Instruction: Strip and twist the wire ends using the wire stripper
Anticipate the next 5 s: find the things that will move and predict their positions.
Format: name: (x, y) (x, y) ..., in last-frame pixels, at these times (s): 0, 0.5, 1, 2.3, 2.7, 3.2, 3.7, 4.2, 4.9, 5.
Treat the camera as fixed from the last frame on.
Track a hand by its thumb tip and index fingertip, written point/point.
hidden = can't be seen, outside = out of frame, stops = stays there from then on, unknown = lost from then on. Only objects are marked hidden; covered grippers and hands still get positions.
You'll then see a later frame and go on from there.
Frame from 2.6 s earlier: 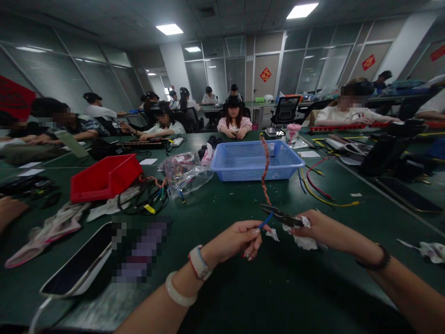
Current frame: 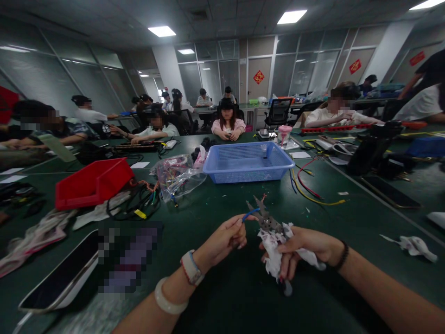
twisted copper wire with blue insulation: (254, 211) (253, 206) (247, 199) (248, 187) (252, 186) (267, 191) (273, 207) stops
wire stripper with tissue-wrapped handles: (276, 231) (283, 230) (286, 218) (289, 201) (277, 207) (276, 208) (277, 211) stops
left hand: (244, 220)/(254, 218) (235, 213)/(244, 219) (240, 216)/(246, 217) (235, 220)/(242, 209) (239, 222)/(244, 210) (244, 225)/(249, 215) (248, 228)/(252, 228) (249, 227)/(252, 233) (252, 231)/(255, 234) (252, 231)/(256, 233)
right hand: (280, 251)/(263, 250) (294, 249)/(289, 258) (292, 237)/(280, 237) (295, 210)/(283, 195) (292, 218)/(276, 197) (292, 220)/(276, 195) (288, 216)/(276, 207) (289, 220)/(275, 211) stops

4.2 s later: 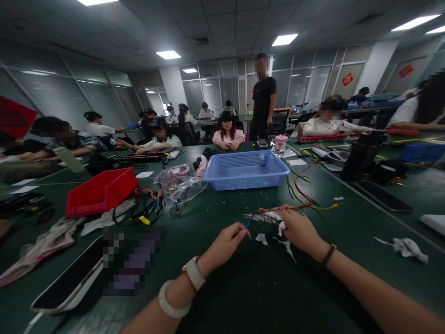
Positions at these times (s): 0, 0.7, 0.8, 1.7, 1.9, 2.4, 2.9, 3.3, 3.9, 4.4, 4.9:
twisted copper wire with blue insulation: (266, 211) (267, 209) (267, 208) (257, 203) (260, 205) (265, 205) (268, 209) (266, 207) (258, 205) stops
wire stripper with tissue-wrapped handles: (273, 218) (274, 218) (274, 218) (274, 220) (274, 221) (273, 220) (274, 220) (274, 221) (274, 223) (275, 223) (281, 231)
left hand: (246, 230)/(250, 236) (249, 234)/(253, 237) (249, 233)/(254, 237) (250, 235)/(255, 238) (251, 236)/(257, 239) (250, 236)/(256, 239) (249, 236)/(255, 238) (250, 236)/(256, 239) (251, 238)/(257, 242) (249, 234)/(256, 237) (252, 238)/(262, 239)
right hand: (285, 224)/(272, 215) (288, 224)/(273, 212) (287, 224)/(273, 213) (285, 226)/(272, 216) (287, 226)/(275, 216) (286, 225)/(272, 214) (288, 224)/(272, 213) (286, 225)/(272, 217) (287, 226)/(272, 217) (280, 226)/(275, 223) (281, 246)/(284, 249)

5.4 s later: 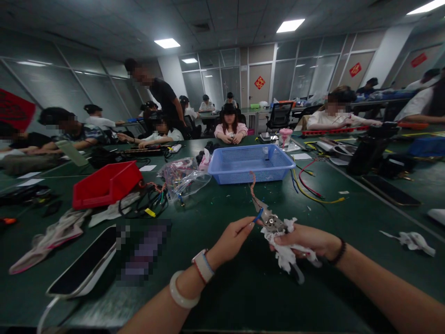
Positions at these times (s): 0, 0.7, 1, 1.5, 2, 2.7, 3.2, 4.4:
twisted copper wire with blue insulation: (258, 205) (259, 209) (259, 208) (250, 197) (252, 203) (264, 219) stops
wire stripper with tissue-wrapped handles: (280, 232) (277, 232) (278, 231) (281, 232) (293, 200) (278, 212) stops
left hand: (254, 224)/(262, 224) (253, 221)/(260, 222) (252, 221)/(260, 221) (242, 212)/(251, 214) (250, 216)/(257, 220) (256, 223)/(262, 231) (256, 224)/(261, 234) (256, 223)/(261, 236)
right hand: (276, 242)/(274, 250) (281, 258)/(279, 253) (279, 248)/(274, 254) (286, 245)/(272, 254) (286, 206)/(283, 199) (289, 218)/(275, 199) stops

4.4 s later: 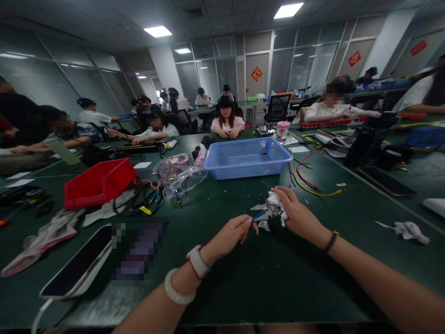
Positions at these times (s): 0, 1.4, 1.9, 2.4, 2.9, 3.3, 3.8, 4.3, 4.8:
twisted copper wire with blue insulation: (261, 214) (260, 216) (260, 216) (259, 217) (260, 217) (259, 219) (256, 220) (259, 220) (260, 225)
left hand: (253, 219)/(258, 230) (253, 218)/(259, 230) (255, 223)/(258, 231) (255, 224)/(258, 230) (254, 223)/(258, 230) (254, 223)/(258, 231) (255, 224)/(260, 232) (254, 221)/(259, 229) (258, 234)/(272, 231)
right hand: (284, 214)/(271, 191) (282, 215)/(269, 201) (288, 212)/(273, 193) (284, 214)/(271, 198) (284, 215)/(269, 200) (282, 210)/(274, 201) (280, 214)/(277, 205) (285, 207)/(277, 197) (292, 206)/(275, 195)

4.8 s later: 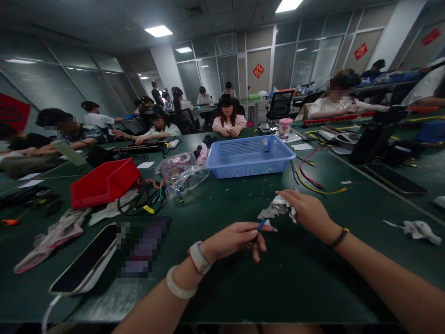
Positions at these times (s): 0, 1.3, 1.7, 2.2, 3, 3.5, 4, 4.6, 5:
twisted copper wire with blue insulation: (262, 224) (250, 207) (248, 209) (249, 209) (258, 208) stops
left hand: (260, 233)/(274, 230) (269, 245)/(275, 236) (272, 248)/(277, 240) (271, 251)/(278, 243) (268, 245)/(275, 239) (267, 245)/(274, 237) (267, 246)/(275, 239) stops
right hand: (295, 205)/(277, 194) (288, 209)/(271, 191) (283, 205)/(279, 201) (285, 206)/(280, 205) (291, 204)/(275, 194) (290, 208)/(273, 194) (290, 209)/(272, 194) (288, 208)/(274, 199) (287, 207)/(279, 203)

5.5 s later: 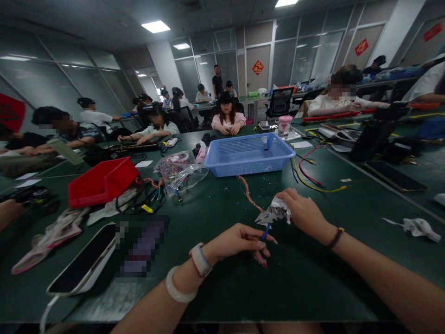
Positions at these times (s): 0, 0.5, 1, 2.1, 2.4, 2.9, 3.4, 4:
twisted copper wire with blue insulation: (259, 208) (259, 208) (266, 212) (268, 219) (266, 217) (259, 208) (247, 207) (253, 207)
left hand: (268, 248)/(276, 242) (268, 249)/(276, 243) (268, 252)/(278, 247) (265, 248)/(277, 243) (265, 249)/(276, 243) (267, 248)/(275, 241) (269, 242)/(271, 234) (270, 246)/(275, 239)

